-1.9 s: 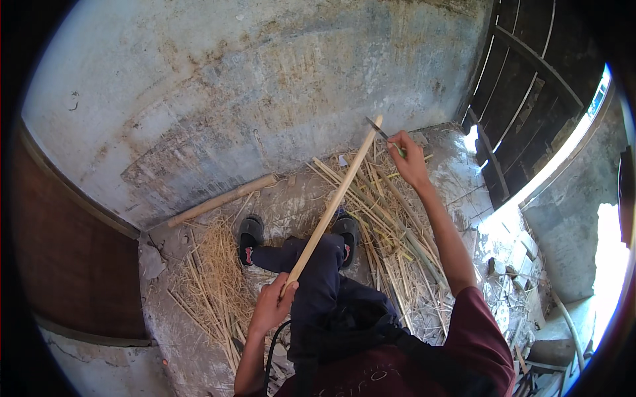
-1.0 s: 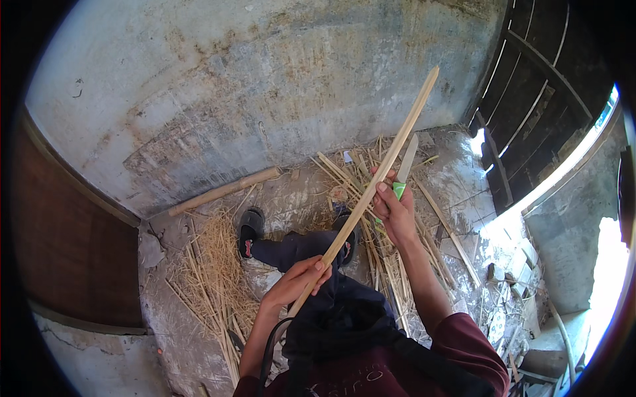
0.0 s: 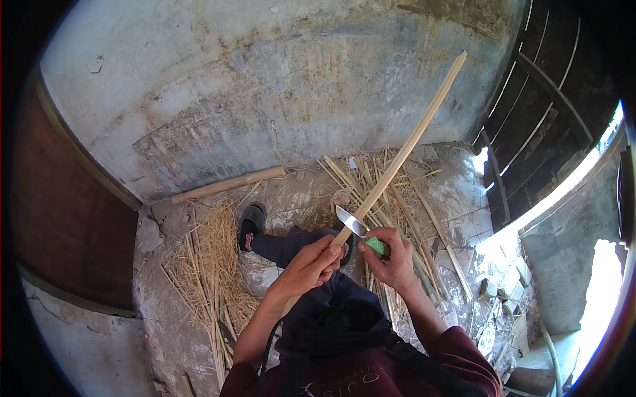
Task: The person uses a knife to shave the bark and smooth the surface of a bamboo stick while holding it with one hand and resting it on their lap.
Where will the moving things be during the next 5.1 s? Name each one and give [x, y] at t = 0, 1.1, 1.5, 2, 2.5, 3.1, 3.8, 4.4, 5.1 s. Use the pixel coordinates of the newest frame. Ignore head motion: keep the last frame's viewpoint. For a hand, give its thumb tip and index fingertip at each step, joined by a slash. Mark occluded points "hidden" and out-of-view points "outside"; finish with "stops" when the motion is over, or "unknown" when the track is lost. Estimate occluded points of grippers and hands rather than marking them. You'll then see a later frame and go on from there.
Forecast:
long pale bamboo strip: [376, 194] [375, 207] [366, 203] [350, 201] [344, 196] [331, 214] [336, 215] [343, 218] [341, 213]
knife with green handle: [364, 234] [373, 232] [358, 230] [348, 216] [345, 210] [387, 179] [335, 227] [373, 193] [356, 201]
left hand: [337, 244]/[341, 261] [346, 248]/[346, 255] [343, 243]/[344, 240] [338, 237]/[338, 240] [333, 233]/[334, 236] [317, 251]/[318, 261] [324, 233]/[325, 254] [327, 247]/[323, 265] [325, 251]/[322, 267]
right hand: [365, 244]/[373, 229] [364, 235]/[359, 227] [358, 227]/[355, 218] [350, 217]/[349, 208] [347, 207]/[344, 199] [385, 179]/[384, 175] [339, 226]/[342, 228] [360, 204]/[360, 200] [357, 200]/[357, 201]

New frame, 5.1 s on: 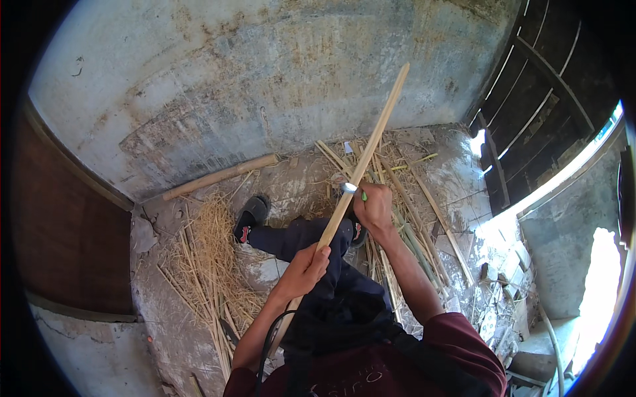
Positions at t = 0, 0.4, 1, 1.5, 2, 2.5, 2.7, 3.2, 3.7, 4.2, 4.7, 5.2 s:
long pale bamboo strip: [343, 205] [338, 214] [327, 219] [325, 222] [296, 220] [288, 172] [284, 144] [233, 126] [252, 116] [273, 109] [251, 115] [329, 130]
knife with green handle: [357, 192] [371, 165] [376, 132] [387, 115] [419, 163] [409, 187] [395, 183] [343, 218] [346, 225] [343, 224] [370, 224] [369, 221]
left hand: [328, 248]/[325, 265] [322, 257]/[319, 272] [307, 272]/[303, 287] [303, 276]/[298, 291] [281, 269]/[282, 283] [286, 192]/[297, 202] [282, 158]/[297, 168] [250, 145]/[270, 142] [267, 146]/[290, 137] [312, 173]/[324, 164] [299, 184]/[308, 171] [316, 198]/[325, 184]
right hand: [359, 190]/[359, 191] [371, 166]/[368, 165] [379, 136]/[376, 133] [393, 119]/[390, 115] [414, 163]/[418, 164] [394, 195]/[386, 194] [376, 192]/[366, 188] [328, 226]/[321, 217] [327, 233]/[322, 227] [320, 235]/[318, 229] [353, 232]/[355, 215] [384, 217]/[387, 205]

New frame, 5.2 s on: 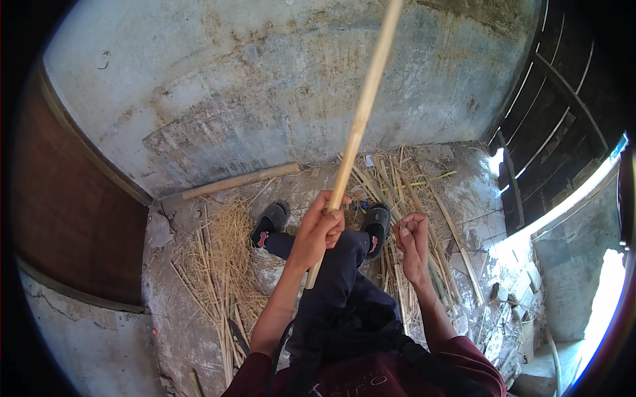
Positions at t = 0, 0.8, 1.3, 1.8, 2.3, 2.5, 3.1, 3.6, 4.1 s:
long pale bamboo strip: [355, 144] [415, 148] [406, 145] [420, 150] [384, 163] [390, 165] [398, 168] [391, 164] [407, 174]
knife with green handle: [387, 233] [386, 227] [378, 230] [365, 241] [397, 224] [376, 238] [382, 227] [377, 228] [361, 236]
left hand: [338, 209]/[348, 195] [355, 236]/[362, 230] [354, 244]/[351, 230] [358, 247]/[351, 231] [344, 237]/[354, 238] [340, 235]/[355, 236] [335, 241]/[353, 242] [350, 256]/[353, 234] [355, 251]/[365, 240]
right hand: [402, 231]/[406, 218] [387, 241]/[390, 224] [382, 247]/[384, 229] [374, 255]/[376, 238] [406, 235]/[414, 221] [379, 251]/[383, 237] [381, 242]/[387, 232] [376, 241]/[379, 229] [371, 249]/[370, 237]

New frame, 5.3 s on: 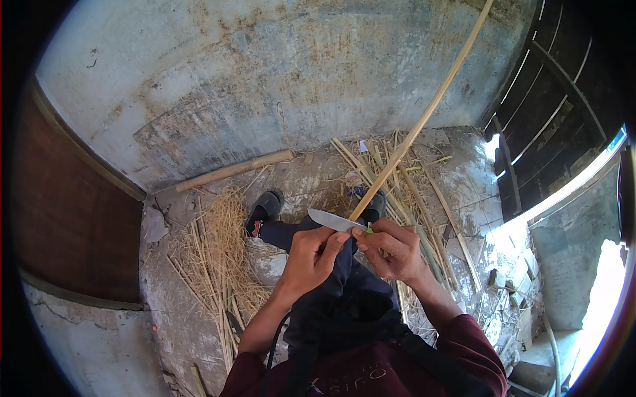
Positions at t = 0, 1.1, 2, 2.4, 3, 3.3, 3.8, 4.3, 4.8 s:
right hand: [362, 245]/[355, 232] [361, 247]/[353, 237] [365, 243]/[354, 233] [369, 245]/[356, 234] [369, 241]/[358, 237] [369, 242]/[358, 239] [369, 243]/[356, 237] [374, 241]/[360, 232] [367, 235]/[369, 219]

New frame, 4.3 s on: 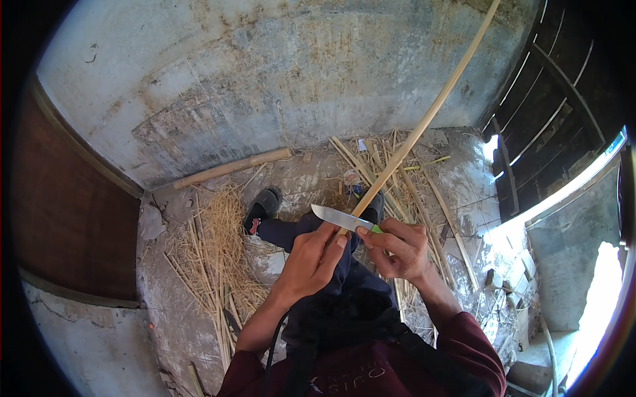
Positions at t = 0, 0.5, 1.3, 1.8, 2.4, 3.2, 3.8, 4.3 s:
long pale bamboo strip: [402, 152] [403, 151] [397, 175] [389, 164] [386, 162] [386, 156] stops
knife with green handle: [351, 222] [357, 219] [374, 205] [371, 200] [378, 186] [388, 166] [386, 165] [436, 147]
left hand: [343, 238]/[345, 224] [345, 232]/[345, 220] [374, 213]/[371, 215] [369, 209]/[362, 210] [365, 211]/[358, 212] stops
right hand: [375, 240]/[361, 231] [367, 234]/[369, 217] [380, 216]/[381, 205] [381, 208]/[377, 198] [388, 190]/[385, 185] [394, 174]/[392, 166] [395, 170]/[394, 164] [435, 148]/[436, 153]

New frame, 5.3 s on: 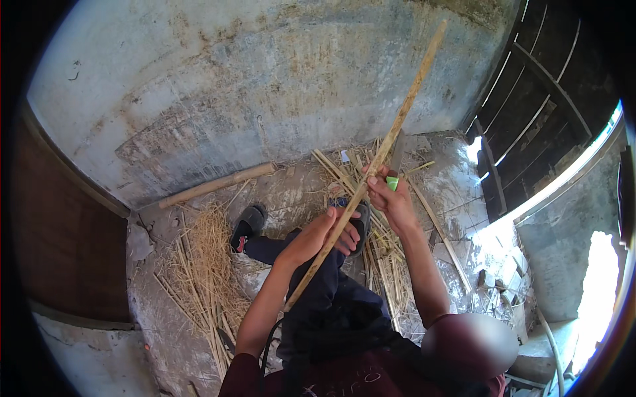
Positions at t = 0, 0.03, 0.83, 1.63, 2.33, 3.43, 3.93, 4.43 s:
long pale bamboo strip: [376, 166] [376, 166] [388, 179] [366, 182] [361, 186] [365, 202] [353, 201] [344, 205]
knife with green handle: [395, 167] [393, 169] [370, 215] [359, 201] [392, 179] [398, 168] [349, 211] [360, 194]
left hand: [329, 201]/[357, 218] [332, 203]/[357, 223] [356, 235]/[349, 249] [348, 230]/[337, 236] [337, 236]/[330, 249] [337, 252]/[331, 260] [331, 242]/[330, 262] [328, 248]/[324, 256]
right hand: [371, 178]/[364, 169] [370, 180]/[362, 170] [377, 215]/[375, 208] [366, 205]/[364, 197] [386, 179]/[385, 176] [390, 171]/[389, 173] [356, 215]/[352, 208] [363, 203]/[359, 195]

